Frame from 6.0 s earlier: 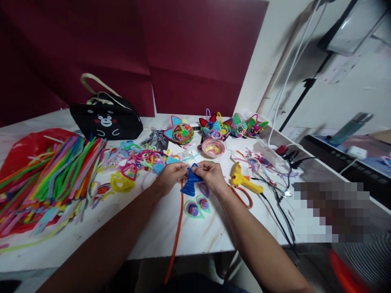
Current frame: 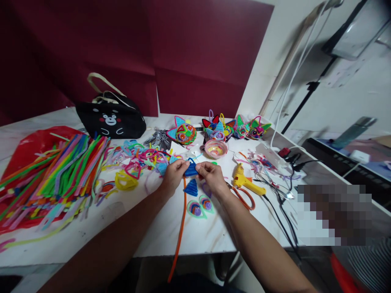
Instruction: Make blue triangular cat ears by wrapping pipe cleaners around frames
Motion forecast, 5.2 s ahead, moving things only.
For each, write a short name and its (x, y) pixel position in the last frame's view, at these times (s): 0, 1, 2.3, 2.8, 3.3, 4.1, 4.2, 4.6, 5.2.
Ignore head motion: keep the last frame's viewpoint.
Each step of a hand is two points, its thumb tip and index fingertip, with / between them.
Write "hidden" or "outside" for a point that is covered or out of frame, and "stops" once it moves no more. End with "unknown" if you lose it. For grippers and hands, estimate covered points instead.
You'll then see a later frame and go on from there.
blue triangular pipe cleaner ear: (191, 169) (199, 166) (198, 165) (192, 171) (191, 169) (189, 167) (189, 166) (190, 169) (201, 168)
left hand: (190, 162)/(189, 168) (198, 171)/(194, 179) (197, 171)/(194, 177) (193, 165)/(191, 167) (191, 163)/(187, 167) (189, 160)/(186, 164) (189, 160)/(185, 165) (190, 162)/(187, 166) (177, 158)/(178, 154)
right hand: (196, 166)/(196, 169) (201, 162)/(201, 165) (198, 165)/(201, 168) (193, 171)/(196, 169) (198, 160)/(198, 161) (265, 163)/(262, 160) (261, 161)/(258, 159) (250, 158)/(248, 159) (205, 169)/(206, 173)

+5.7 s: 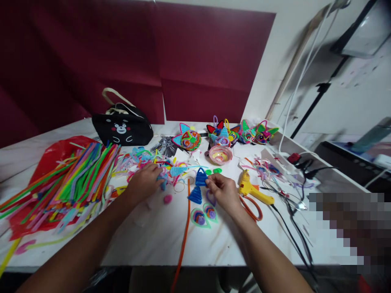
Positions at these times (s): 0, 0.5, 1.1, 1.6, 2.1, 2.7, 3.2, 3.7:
left hand: (162, 178)/(163, 171) (137, 162)/(129, 166) (158, 167)/(163, 162) (154, 157)/(156, 152) unknown

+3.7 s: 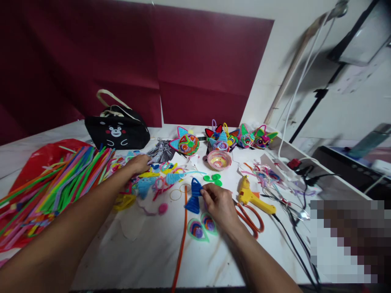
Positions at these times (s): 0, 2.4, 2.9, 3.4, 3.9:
left hand: (149, 168)/(150, 166) (129, 178)/(137, 171) (131, 167)/(126, 168) unknown

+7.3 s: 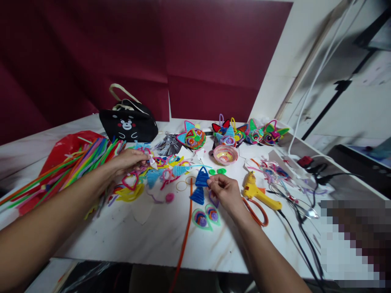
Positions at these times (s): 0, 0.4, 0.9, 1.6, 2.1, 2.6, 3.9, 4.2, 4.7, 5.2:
blue triangular pipe cleaner ear: (202, 177) (203, 177) (204, 176) (221, 169) (215, 170) (212, 174) hidden (214, 182) stops
short blue pipe cleaner piece: hidden hidden hidden hidden hidden hidden (188, 180) (183, 176) stops
left hand: (153, 159)/(145, 162) (159, 166)/(155, 164) (166, 164)/(165, 163) (177, 168)/(177, 168) (173, 172)/(176, 169) (172, 172)/(178, 170) (187, 183)/(191, 172) (184, 177)/(188, 174) (180, 176)/(184, 175) (179, 177)/(183, 179)
right hand: (207, 180)/(209, 183) (207, 179)/(208, 183) (209, 178)/(210, 181) (225, 169)/(226, 169) (219, 174)/(221, 172) (218, 177)/(218, 175) (195, 179)/(192, 182) (192, 178)/(189, 180) (190, 179)/(188, 181) (190, 182)/(188, 184)

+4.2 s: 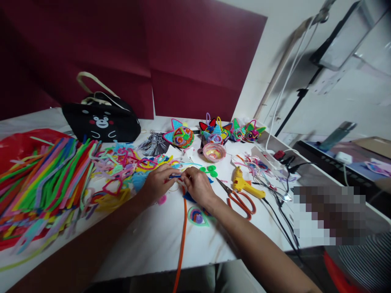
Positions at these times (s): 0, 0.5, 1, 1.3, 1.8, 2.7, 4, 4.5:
short blue pipe cleaner piece: (175, 176) (174, 175) (175, 178) (175, 178) (176, 177) (177, 178) (211, 161) (204, 169)
left hand: (176, 177)/(181, 173) (173, 176)/(176, 175) (171, 178)/(175, 179) (172, 178)/(175, 179) (171, 178)/(175, 177) (177, 179)/(179, 179) (171, 171)/(171, 167) (198, 174)/(197, 172)
right hand: (185, 178)/(182, 179) (183, 178)/(181, 180) (184, 181)/(181, 184) (184, 182)/(182, 184) (183, 182)/(182, 185) (182, 178)/(181, 180) (210, 162)/(213, 166) (205, 172)/(206, 173)

